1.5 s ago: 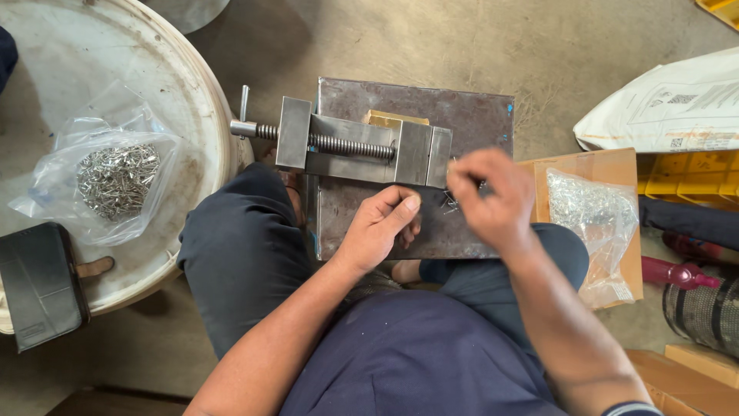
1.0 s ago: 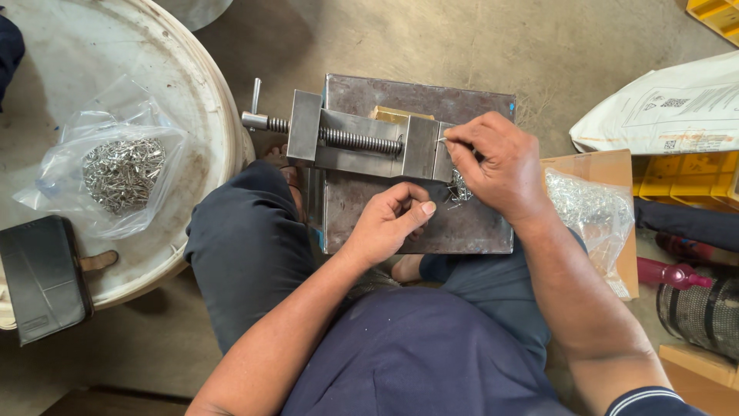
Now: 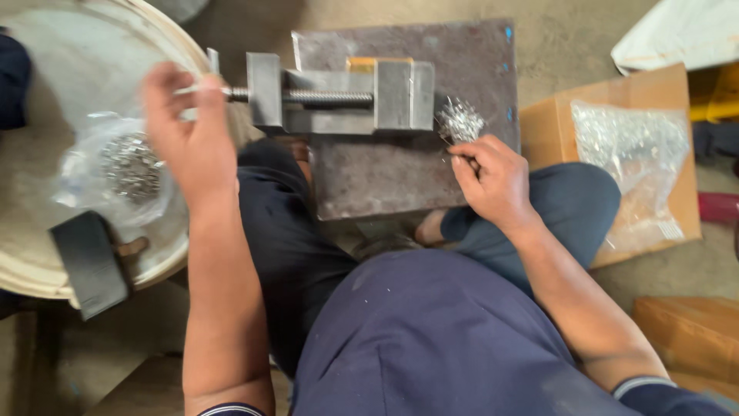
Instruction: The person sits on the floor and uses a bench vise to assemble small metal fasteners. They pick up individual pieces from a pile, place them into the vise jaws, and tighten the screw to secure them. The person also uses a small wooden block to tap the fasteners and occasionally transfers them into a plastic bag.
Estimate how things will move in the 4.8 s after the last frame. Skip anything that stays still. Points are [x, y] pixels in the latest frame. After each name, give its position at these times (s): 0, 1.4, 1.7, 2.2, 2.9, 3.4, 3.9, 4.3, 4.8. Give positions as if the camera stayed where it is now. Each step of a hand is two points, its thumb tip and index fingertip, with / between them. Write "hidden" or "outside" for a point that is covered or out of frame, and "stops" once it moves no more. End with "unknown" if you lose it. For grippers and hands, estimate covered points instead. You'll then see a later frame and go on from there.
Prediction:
vise screw handle: [217, 91] [219, 93] [224, 87] [231, 89] [232, 93] [230, 90] [230, 91] [232, 100] [232, 100]
small metal pin: [449, 150] [445, 150] [439, 77] [422, 69] stops
small metal pin: hidden hidden hidden hidden hidden hidden [458, 153] [472, 162] [426, 191]
left hand: [219, 79]/[206, 76] [226, 108]/[202, 77] [239, 110]/[211, 72] [248, 105]/[232, 81] [245, 101]/[233, 83] [238, 99]/[228, 81] [220, 106]/[230, 95] [217, 88]/[215, 82] [426, 194]/[430, 207]
right hand: [455, 160]/[454, 151] [448, 152]/[451, 152] [456, 70]/[458, 80] [438, 58]/[441, 64] [439, 59]/[442, 67] [443, 62]/[450, 68] [470, 167]/[472, 157] [469, 163]/[474, 163] [433, 200]/[438, 197]

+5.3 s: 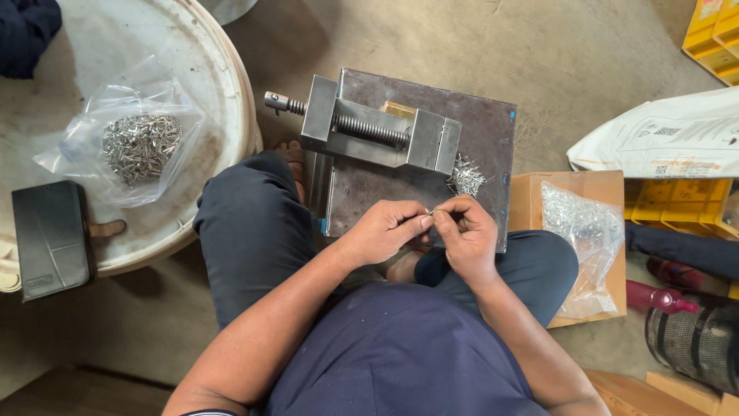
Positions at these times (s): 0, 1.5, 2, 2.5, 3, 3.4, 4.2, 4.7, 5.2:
small metal pin: [430, 211] [448, 124] [440, 125] [440, 125] [440, 125] [440, 125] hidden hidden hidden
small metal pin: hidden hidden [417, 207] [422, 203] [435, 203] [424, 202] [446, 127] stops
left hand: [429, 220]/[431, 232] [424, 212]/[425, 216] [413, 194]/[428, 206] [419, 204]/[429, 194] [418, 207]/[425, 188] [419, 205]/[419, 214] [421, 207]/[424, 202] stops
right hand: [437, 214]/[439, 211] [453, 127]/[458, 126] [419, 222]/[424, 207] [421, 205]/[430, 200] [446, 198]/[447, 200] [434, 197]/[433, 202] [454, 126]/[458, 124] [467, 137]/[467, 123] [466, 201]/[477, 183]

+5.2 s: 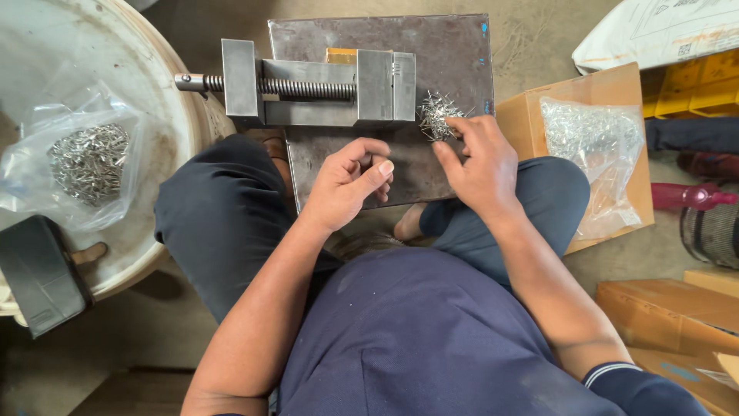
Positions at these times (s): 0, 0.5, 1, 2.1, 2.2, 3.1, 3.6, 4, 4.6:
small metal pin: hidden [428, 151] [394, 155] [398, 155] [393, 154] [402, 158] [399, 157] [395, 156] [390, 154]
left hand: [385, 168]/[389, 155] [392, 171]/[392, 154] [394, 167]/[393, 148] [388, 156]/[392, 152] [388, 157]/[392, 154] [390, 160]/[388, 146] [413, 186]/[398, 170] [403, 172]/[397, 173] [381, 150]/[385, 172]
right hand: [440, 149]/[448, 125] [438, 144]/[441, 140] [409, 153]/[408, 150] [398, 161]/[396, 146] [396, 159]/[398, 151] [407, 161]/[414, 161] [405, 175]/[410, 168] [405, 175]/[405, 167] [399, 153]/[404, 147]

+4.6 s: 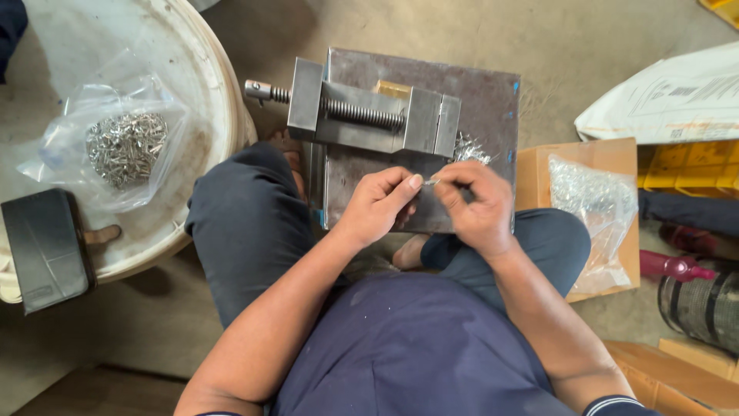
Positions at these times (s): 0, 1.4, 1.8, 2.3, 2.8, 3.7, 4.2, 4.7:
small metal pin: [430, 181] [439, 113] [439, 113] [439, 113] hidden hidden hidden hidden
small metal pin: hidden [444, 189] [445, 189] [443, 186] [432, 193] [450, 116] [449, 114] [443, 111]
small metal pin: hidden [437, 178] [437, 178] [437, 178] [437, 178] [437, 178] [437, 178] [423, 181]
left hand: [416, 177]/[415, 197] [403, 169]/[400, 166] [408, 174]/[399, 164] [412, 180]/[404, 169] [430, 200]/[428, 191] [419, 181]/[414, 175] [420, 179]/[415, 170] [401, 169]/[395, 150]
right hand: [437, 182]/[443, 177] [450, 188]/[454, 184] [454, 193]/[455, 188] [450, 193]/[451, 187] [443, 198]/[440, 200] [459, 113]/[464, 110] [457, 118]/[459, 108] [433, 189]/[435, 182]

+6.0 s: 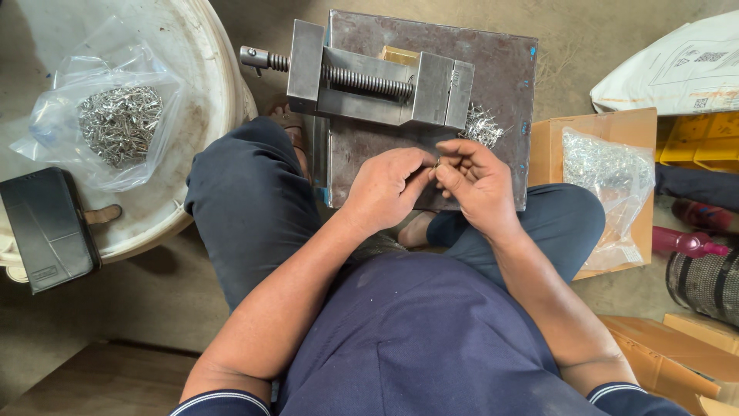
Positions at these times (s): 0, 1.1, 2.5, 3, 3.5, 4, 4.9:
small metal pin: [435, 166] [427, 169] [457, 81] [458, 82] [457, 88] [456, 81] [448, 83]
left hand: [432, 174]/[431, 164] [432, 175]/[435, 170] [434, 166]/[433, 158] [436, 169]/[434, 158] [437, 171]/[436, 158] [433, 164]/[433, 153] [419, 153]/[419, 139]
right hand: [442, 169]/[442, 149] [438, 173]/[433, 162] [468, 80]/[474, 80] [467, 80]/[473, 80] [464, 86]/[471, 84] [466, 83]/[470, 73] [441, 159]/[445, 155]

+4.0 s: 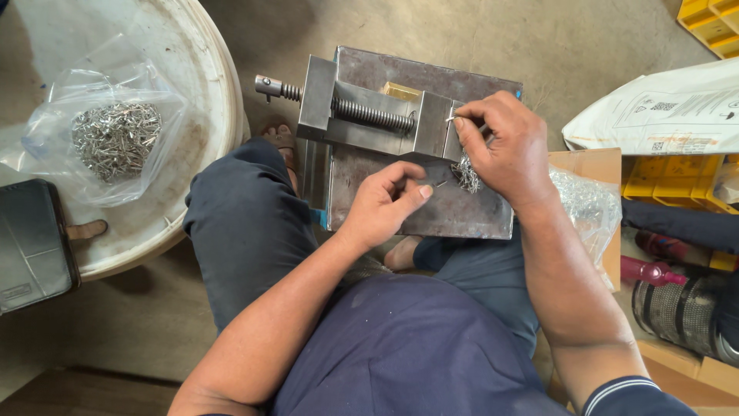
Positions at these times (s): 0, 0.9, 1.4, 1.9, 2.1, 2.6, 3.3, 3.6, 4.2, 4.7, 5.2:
small metal pin: [441, 184] [443, 185] [444, 185] [437, 199] [441, 191] [455, 124] [444, 120] [444, 120] [444, 120] hidden hidden
small metal pin: hidden hidden hidden hidden hidden hidden [414, 197] [414, 197] [408, 198] [421, 199] [432, 195]
left hand: [426, 192]/[425, 182] [413, 182]/[412, 169] [427, 194]/[424, 184] [432, 209]/[433, 207] [435, 206]/[435, 191] [431, 199]/[428, 182] [400, 169]/[399, 160] [406, 175]/[404, 162] [398, 170]/[398, 164] [411, 181]/[411, 172] [427, 198]/[427, 209]
right hand: [460, 121]/[464, 113] [433, 188]/[437, 184] [446, 189]/[447, 185] [442, 199]/[444, 187] [452, 189]/[456, 183] [463, 122]/[467, 120] [428, 204]/[429, 195] [419, 203]/[417, 197] [411, 202]/[411, 194] [421, 203]/[423, 202] [444, 194]/[441, 190]

